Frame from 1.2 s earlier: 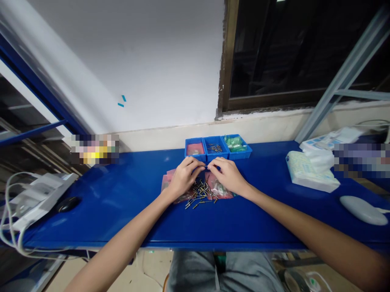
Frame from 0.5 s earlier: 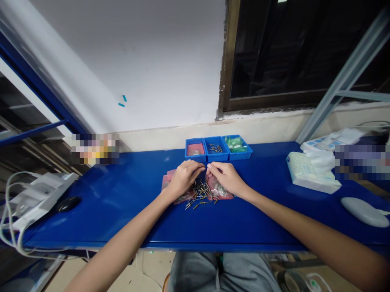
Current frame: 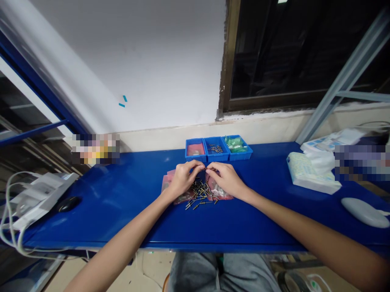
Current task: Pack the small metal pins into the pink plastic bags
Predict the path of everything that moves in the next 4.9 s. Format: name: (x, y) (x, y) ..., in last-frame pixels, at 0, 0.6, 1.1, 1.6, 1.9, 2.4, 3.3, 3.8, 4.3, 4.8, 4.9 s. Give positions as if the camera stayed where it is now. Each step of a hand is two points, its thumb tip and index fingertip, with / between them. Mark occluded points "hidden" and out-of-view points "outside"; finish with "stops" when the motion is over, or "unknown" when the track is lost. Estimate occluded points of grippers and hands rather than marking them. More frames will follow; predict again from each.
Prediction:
small metal pin: (206, 168) (208, 166) (207, 167) (206, 164) (217, 149) hidden hidden hidden hidden hidden hidden
left hand: (203, 166)/(204, 168) (204, 170)/(209, 167) (204, 170)/(206, 169) (203, 167)/(206, 163) (196, 168)/(203, 165) (196, 170)/(199, 169) (197, 173)/(199, 173) (196, 173)/(198, 173) (198, 171)/(202, 166) (204, 171)/(206, 167) (204, 171)/(206, 167)
right hand: (207, 170)/(206, 174) (211, 168)/(213, 176) (210, 166)/(210, 174) (212, 165)/(208, 167) (222, 149)/(217, 149) (208, 180)/(207, 181) (210, 185)/(204, 185) (212, 184)/(208, 184) (211, 177)/(210, 178) (210, 174)/(208, 174) (210, 173)/(209, 174)

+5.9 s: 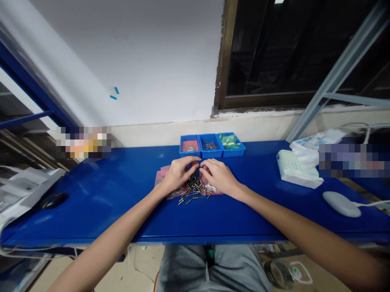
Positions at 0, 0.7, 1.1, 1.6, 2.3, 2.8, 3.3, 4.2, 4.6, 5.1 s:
left hand: (198, 166)/(202, 162) (197, 166)/(200, 164) (200, 165)/(202, 164) (197, 162)/(197, 153) (193, 166)/(198, 165) (193, 172)/(197, 169) (194, 172)/(198, 173) (198, 167)/(201, 163) (199, 168)/(200, 165) (196, 166)/(198, 161)
right hand: (202, 169)/(201, 170) (204, 166)/(202, 168) (205, 165)/(204, 165) (209, 159)/(207, 162) (204, 170)/(205, 172) (198, 180)/(201, 181) (199, 177)/(201, 180) (201, 169)/(200, 171) (206, 167)/(205, 171) (203, 169)/(204, 175)

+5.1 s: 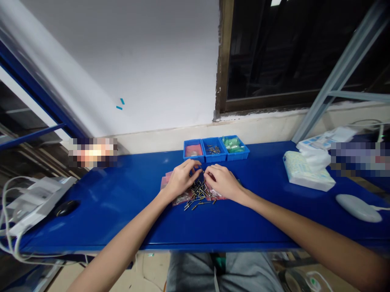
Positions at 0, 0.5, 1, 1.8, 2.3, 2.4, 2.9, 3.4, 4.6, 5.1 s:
small metal pin: (203, 171) (203, 172) (206, 170) (202, 170) (204, 169) (203, 170) (203, 170) (202, 169) (204, 169) (214, 151)
right hand: (206, 173)/(208, 179) (205, 173)/(206, 179) (205, 173)/(203, 175) (204, 171)/(206, 177) (205, 172)/(205, 176) (206, 172)/(206, 176) (205, 172)/(205, 175) (205, 172)/(203, 173) (205, 171)/(204, 174) (216, 153)/(215, 150)

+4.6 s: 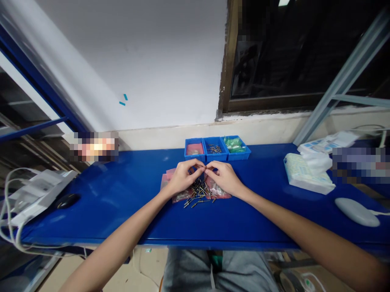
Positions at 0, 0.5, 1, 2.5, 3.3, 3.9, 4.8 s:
small metal pin: (205, 168) (216, 151) hidden hidden hidden hidden hidden
left hand: (204, 168)/(205, 168) (199, 170)/(202, 168) (198, 174)/(198, 175) (195, 172)/(200, 174) (198, 163)/(201, 164) (200, 169)/(205, 167) (202, 168)/(204, 169)
right hand: (206, 170)/(205, 172) (217, 153)/(216, 149) (202, 185)/(200, 185) (204, 178)/(203, 182) (205, 171)/(204, 171) (206, 168)/(208, 175) (205, 171)/(205, 172)

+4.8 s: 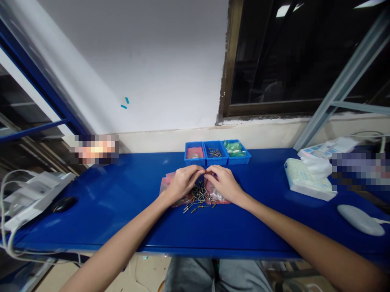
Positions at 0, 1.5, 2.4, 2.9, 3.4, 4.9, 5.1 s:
left hand: (202, 172)/(204, 173) (203, 175)/(207, 171) (201, 172)/(204, 163) (201, 173)/(204, 170) (202, 172)/(204, 170) (196, 177)/(204, 175) (196, 169)/(202, 167)

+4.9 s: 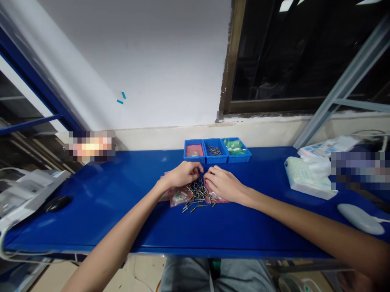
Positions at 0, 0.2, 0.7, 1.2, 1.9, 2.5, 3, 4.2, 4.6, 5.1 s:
small metal pin: hidden hidden (207, 169) (207, 169) (208, 168) (208, 167) (209, 168) (208, 169) (209, 169) (211, 160)
left hand: (195, 176)/(204, 174) (196, 168)/(202, 165) (204, 170)/(207, 171) (204, 170)/(206, 170) (205, 171)/(207, 168) (205, 170)/(208, 165) (205, 169)/(206, 167) (205, 171)/(208, 169) (209, 170)/(212, 169) (203, 163)/(204, 158)
right hand: (206, 180)/(207, 182) (203, 176)/(205, 180) (211, 173)/(210, 177) (211, 172)/(209, 173) (210, 170)/(209, 173) (210, 172)/(209, 174) (211, 170)/(210, 174) (209, 171)/(209, 176) (210, 170)/(206, 169) (215, 161)/(212, 164)

